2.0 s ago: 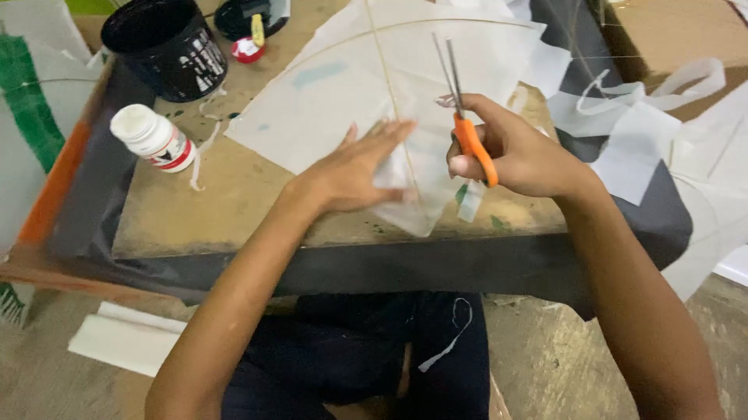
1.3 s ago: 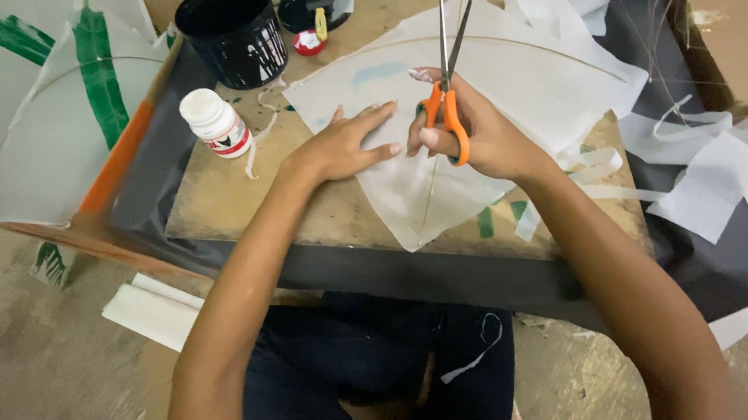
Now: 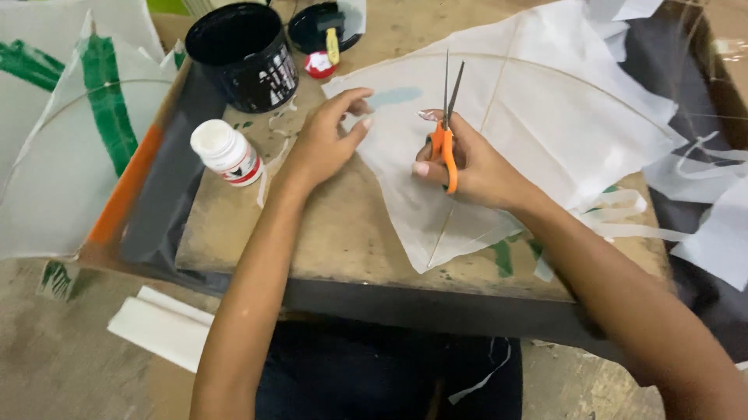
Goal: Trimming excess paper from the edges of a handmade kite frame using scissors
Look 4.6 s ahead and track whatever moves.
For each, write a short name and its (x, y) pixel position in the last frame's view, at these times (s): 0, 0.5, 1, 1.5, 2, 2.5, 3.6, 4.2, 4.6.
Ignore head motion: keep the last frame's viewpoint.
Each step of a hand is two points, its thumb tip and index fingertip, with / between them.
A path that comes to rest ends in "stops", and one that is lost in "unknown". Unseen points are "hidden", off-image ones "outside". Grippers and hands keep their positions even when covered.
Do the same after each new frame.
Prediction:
orange-handled scissors: (445, 126) (419, 155) (420, 154) (420, 151) (417, 154) (418, 155) (409, 176) stops
white paper kite with blue smudge: (485, 128) (480, 127) (474, 129) (472, 131) (468, 140) stops
left hand: (369, 125)/(373, 92) (364, 157)/(357, 122) (361, 142)/(355, 111) (354, 142)/(347, 102) (367, 143)/(361, 113) (374, 162)/(367, 118) (375, 163)/(356, 113) stops
right hand: (416, 175)/(419, 119) (394, 204)/(394, 136) (396, 203)/(387, 146) (400, 201)/(382, 150) (394, 200)/(383, 147) (397, 209)/(390, 149) (391, 224)/(375, 168) (392, 218)/(380, 162) (390, 216)/(375, 166)

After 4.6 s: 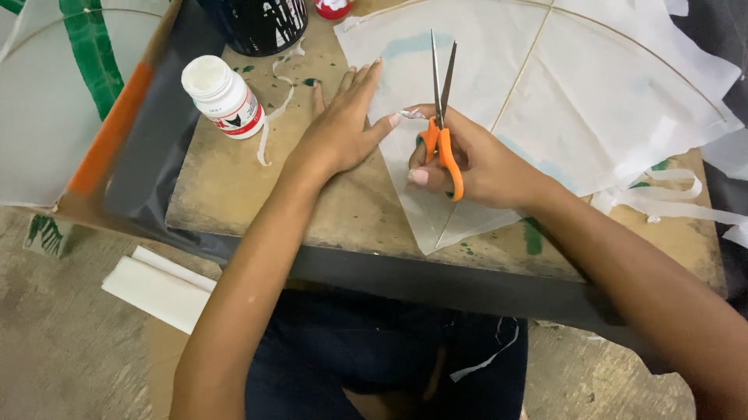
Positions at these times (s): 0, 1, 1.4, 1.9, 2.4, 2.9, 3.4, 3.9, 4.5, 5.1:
orange-handled scissors: (441, 124) (493, 113) (476, 160) (446, 123) (476, 107) (472, 134) (467, 228) (442, 227) (423, 214) (416, 212)
white paper kite with blue smudge: (510, 96) (510, 96) (517, 93) (527, 79) (521, 79) (518, 73) (512, 80) (508, 82) (502, 84) (496, 85)
left hand: (396, 115)/(377, 61) (408, 168)/(384, 153) (432, 220)/(413, 177) (401, 185)/(386, 133) (402, 188)/(391, 137) (398, 188)/(401, 136) (399, 203)/(403, 144) (398, 196)/(394, 128) (394, 191)/(382, 123) (394, 190)/(382, 123)
right hand: (413, 177)/(399, 117) (508, 178)/(439, 140) (459, 217)/(430, 175) (413, 153)/(411, 122) (439, 150)/(433, 99) (458, 176)/(422, 152) (505, 229)/(475, 282) (436, 247)/(446, 275) (412, 234)/(430, 265) (402, 239)/(422, 268)

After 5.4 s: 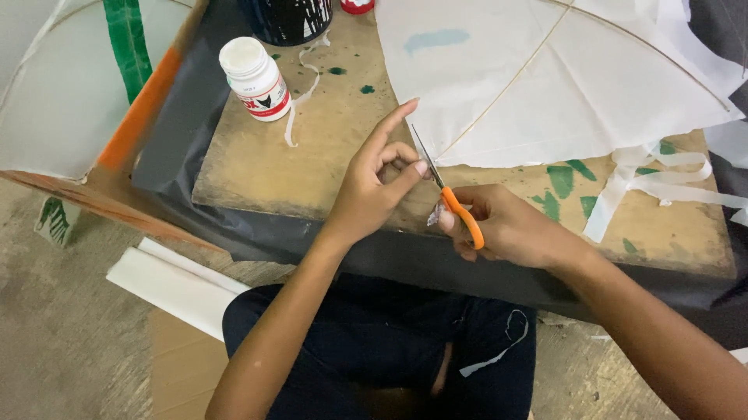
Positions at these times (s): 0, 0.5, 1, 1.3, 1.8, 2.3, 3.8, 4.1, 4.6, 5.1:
white paper kite with blue smudge: (518, 72) (522, 72) (526, 72) (529, 74) (531, 76) stops
left hand: (421, 167)/(411, 100) (422, 165)/(411, 98) (424, 168)/(414, 98) (426, 175)/(415, 100) (420, 160)/(405, 95) (425, 165)/(413, 94) (434, 175)/(422, 97) (437, 181)/(428, 101) (437, 185)/(432, 104) (440, 192)/(434, 107)
right hand: (429, 218)/(441, 236) (430, 217)/(432, 227) (427, 222)/(430, 224) (432, 221)/(434, 226) (431, 221)/(436, 230) (434, 219)/(434, 225) (433, 222)/(434, 226) (438, 213)/(442, 220) (438, 211)/(440, 224) (436, 213)/(454, 242)

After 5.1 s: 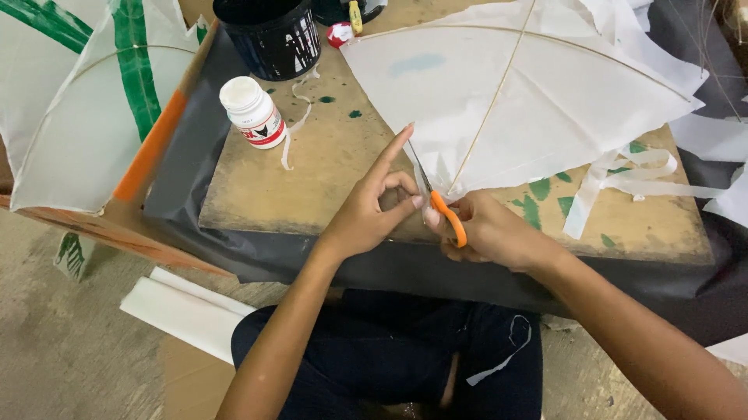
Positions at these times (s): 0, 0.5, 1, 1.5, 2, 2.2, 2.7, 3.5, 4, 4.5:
orange-handled scissors: (431, 191) (430, 193) (425, 196) (428, 200) (519, 209) (461, 191) (449, 196) (412, 184) (410, 188) (407, 188)
white paper kite with blue smudge: (496, 96) (495, 96) (491, 98) (490, 100) (484, 109) (487, 111) (487, 106) stops
left hand: (422, 202)/(410, 126) (422, 209)/(411, 129) (412, 192)/(392, 129) (401, 173)/(371, 104) (401, 173)/(372, 109) (398, 174)/(377, 110) (397, 178)/(378, 112) (392, 174)/(364, 108) (389, 178)/(368, 113) (389, 180)/(367, 114)
right hand: (422, 222)/(442, 249) (420, 224)/(446, 250) (415, 231)/(453, 260) (422, 235)/(427, 242) (625, 248)/(550, 249) (504, 190)/(459, 229) (461, 194)/(450, 231) (404, 200)/(414, 194) (399, 215)/(413, 200) (396, 223)/(413, 199)

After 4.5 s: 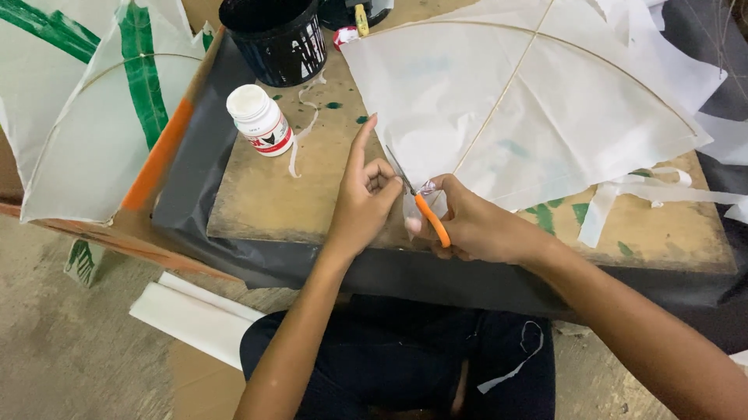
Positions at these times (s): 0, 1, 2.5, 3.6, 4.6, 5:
white paper kite with blue smudge: (497, 105) (498, 103) (501, 90) (492, 88) (489, 86) (486, 86)
left hand: (395, 184)/(372, 118) (397, 184)/(372, 116) (394, 182)/(370, 116) (377, 147)/(379, 162) stops
right hand: (403, 229)/(420, 203) (402, 222)/(422, 202) (400, 218)/(419, 200) (397, 222)/(413, 202) (389, 214)/(408, 198) (389, 218)/(411, 192)

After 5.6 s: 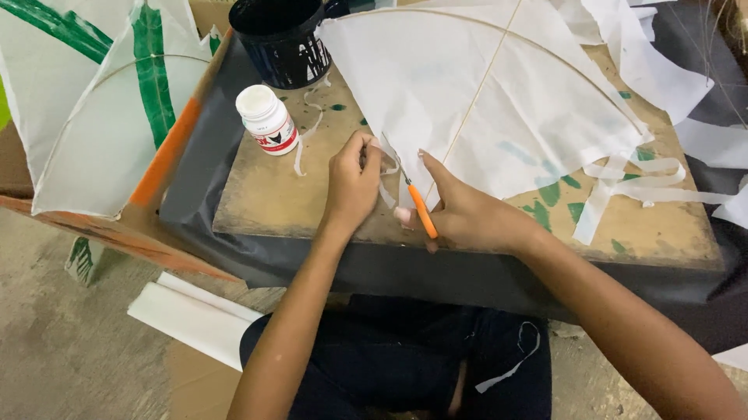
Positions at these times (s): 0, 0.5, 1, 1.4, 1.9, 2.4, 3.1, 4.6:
orange-handled scissors: (409, 184) (400, 178) (399, 175) (395, 170) (454, 208) (462, 118) (466, 97) (601, 126)
white paper kite with blue smudge: (476, 98) (468, 91) (468, 89) (468, 83) (473, 107) (487, 116) (485, 110) (518, 108)
left hand: (374, 143)/(380, 157) (368, 141)/(375, 158) (376, 150)/(377, 162) (376, 151)/(379, 164) (370, 151)/(365, 173) (419, 194)/(411, 202) (399, 188)/(405, 175) (489, 161)/(488, 126)
right hand: (393, 222)/(420, 161) (387, 212)/(407, 152) (389, 200)/(402, 155) (381, 197)/(396, 146) (471, 244)/(440, 171) (441, 140)/(456, 94) (447, 123)/(447, 74) (608, 138)/(547, 107)

